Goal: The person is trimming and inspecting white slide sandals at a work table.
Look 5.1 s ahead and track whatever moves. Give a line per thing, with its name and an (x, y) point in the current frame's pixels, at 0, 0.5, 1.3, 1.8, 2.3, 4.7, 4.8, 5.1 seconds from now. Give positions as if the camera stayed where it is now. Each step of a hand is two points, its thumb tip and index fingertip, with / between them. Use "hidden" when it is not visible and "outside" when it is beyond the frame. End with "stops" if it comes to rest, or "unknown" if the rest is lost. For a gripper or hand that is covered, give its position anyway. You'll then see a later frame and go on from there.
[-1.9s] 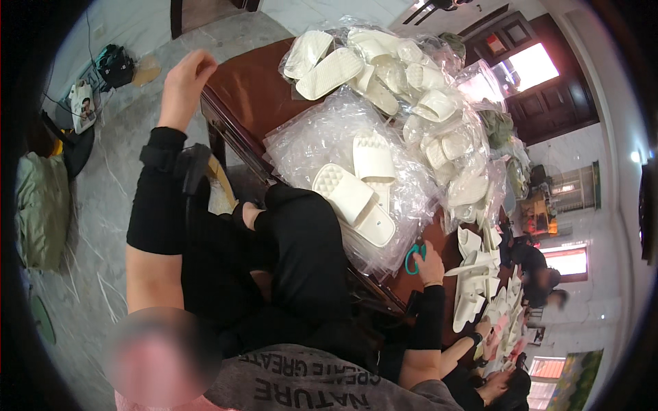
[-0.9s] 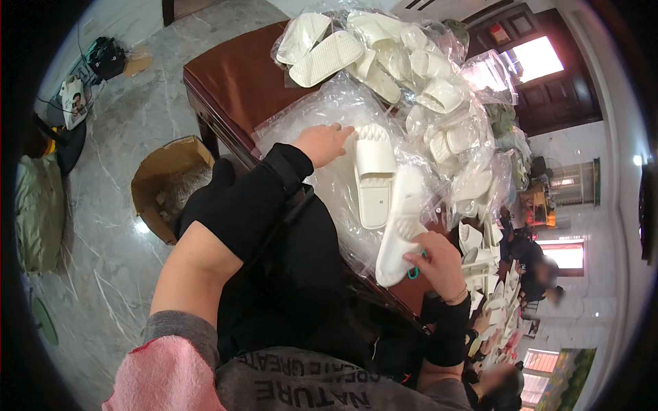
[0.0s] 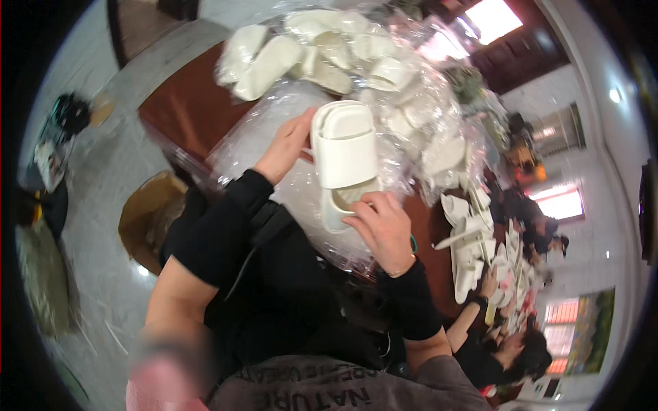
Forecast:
white slide sandal: (344, 177) (391, 200) hidden hidden hidden hidden hidden hidden
white slide sandal: (345, 149) (407, 177) hidden hidden hidden hidden hidden hidden
white slide sandal: hidden hidden hidden (416, 91) (397, 141) (336, 196) (340, 202) (376, 241)
white slide sandal: hidden hidden hidden (379, 77) (386, 103) (350, 148) (341, 155) (368, 194)
clear plastic bag: hidden hidden hidden (408, 88) (414, 127) (319, 191) (312, 180) (315, 179)
left hand: (307, 109)/(324, 126) (334, 174)/(331, 179) (302, 193)/(305, 175) (309, 189)/(315, 161) (308, 166)/(308, 145) (275, 124)/(268, 125) (254, 118)/(246, 116) (245, 128)/(237, 128)
right hand: (349, 219)/(357, 211) (395, 234)/(405, 225) (391, 80)/(394, 67) (447, 78)/(450, 78) (476, 138)/(469, 137) (382, 208)/(390, 187) (381, 207)/(385, 187) (411, 230)/(411, 216)

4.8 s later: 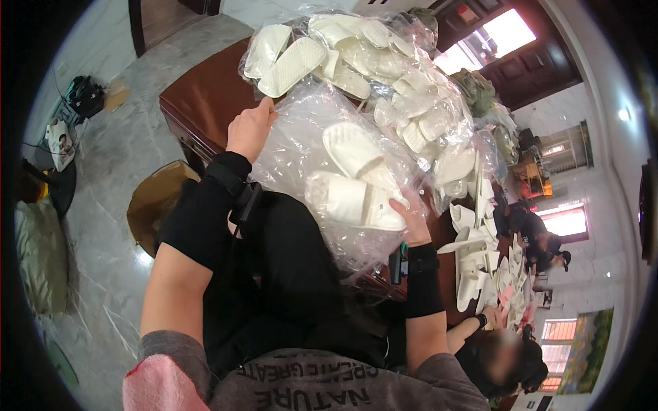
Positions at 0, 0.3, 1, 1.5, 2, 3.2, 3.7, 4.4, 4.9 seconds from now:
teal-handled scissors: (411, 247) (411, 247) (411, 247) (411, 247) (411, 247) (402, 234) (350, 212) (409, 217) (408, 226)
white slide sandal: (355, 202) (386, 243) (335, 234) (348, 216) (346, 213) (339, 212) stops
white slide sandal: (359, 157) (381, 197) (347, 175) (365, 180) (360, 163) (344, 170) stops
clear plastic bag: (329, 180) (331, 179) (340, 157) (323, 159) (305, 144) stops
left hand: (278, 115)/(270, 113) (267, 124)/(260, 123) (285, 130)/(275, 130) (303, 152)/(321, 132) (292, 157)/(301, 131) (320, 167)/(319, 163) (325, 164)/(324, 160) (207, 94)/(205, 89) (201, 129)/(203, 118)
right hand: (392, 211)/(397, 192) (419, 236)/(419, 223) (387, 230)/(389, 215) (388, 225)/(391, 219) (390, 214)/(392, 204) (401, 235)/(405, 219) (354, 221)/(355, 194) (413, 215)/(420, 208) (354, 207)/(354, 206)

